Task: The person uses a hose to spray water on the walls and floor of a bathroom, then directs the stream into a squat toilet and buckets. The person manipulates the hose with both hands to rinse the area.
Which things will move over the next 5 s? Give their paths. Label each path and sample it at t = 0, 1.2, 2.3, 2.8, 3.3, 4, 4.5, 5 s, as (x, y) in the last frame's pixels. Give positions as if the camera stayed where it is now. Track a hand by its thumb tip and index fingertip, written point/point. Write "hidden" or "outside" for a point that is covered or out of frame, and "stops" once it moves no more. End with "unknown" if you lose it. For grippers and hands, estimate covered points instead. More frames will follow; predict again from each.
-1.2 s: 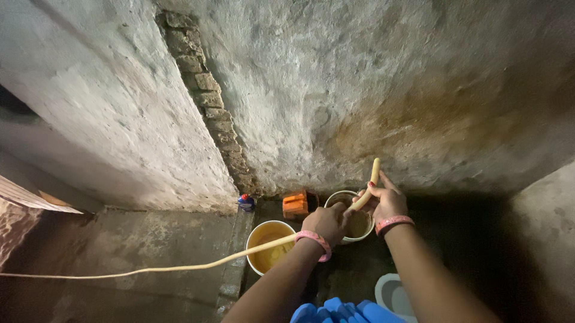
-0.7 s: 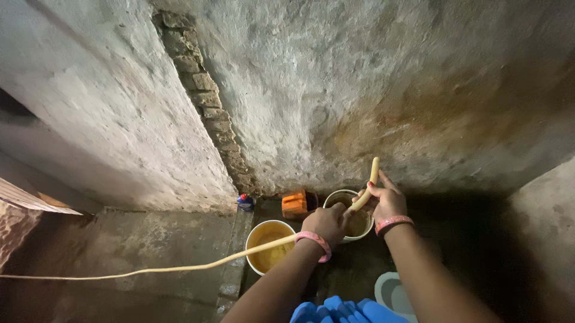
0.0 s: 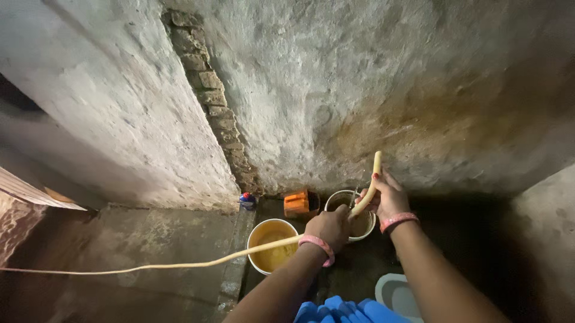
pale yellow water hose: (270, 245) (272, 259) (269, 262) (268, 233) (260, 225) (262, 241) (266, 258) (268, 260)
left hand: (350, 218)/(344, 218) (352, 236)/(341, 235) (352, 239)/(343, 236) (359, 203)/(353, 203) (345, 186)/(339, 187) (341, 205)/(336, 203) (345, 220)/(338, 223) (346, 228)/(339, 230)
right hand: (375, 177)/(375, 166) (372, 193)/(367, 180) (373, 206)/(369, 205) (395, 191)/(386, 196) (423, 201)/(418, 201) (375, 182)/(365, 188) (365, 186)/(355, 189) (365, 194)/(355, 197)

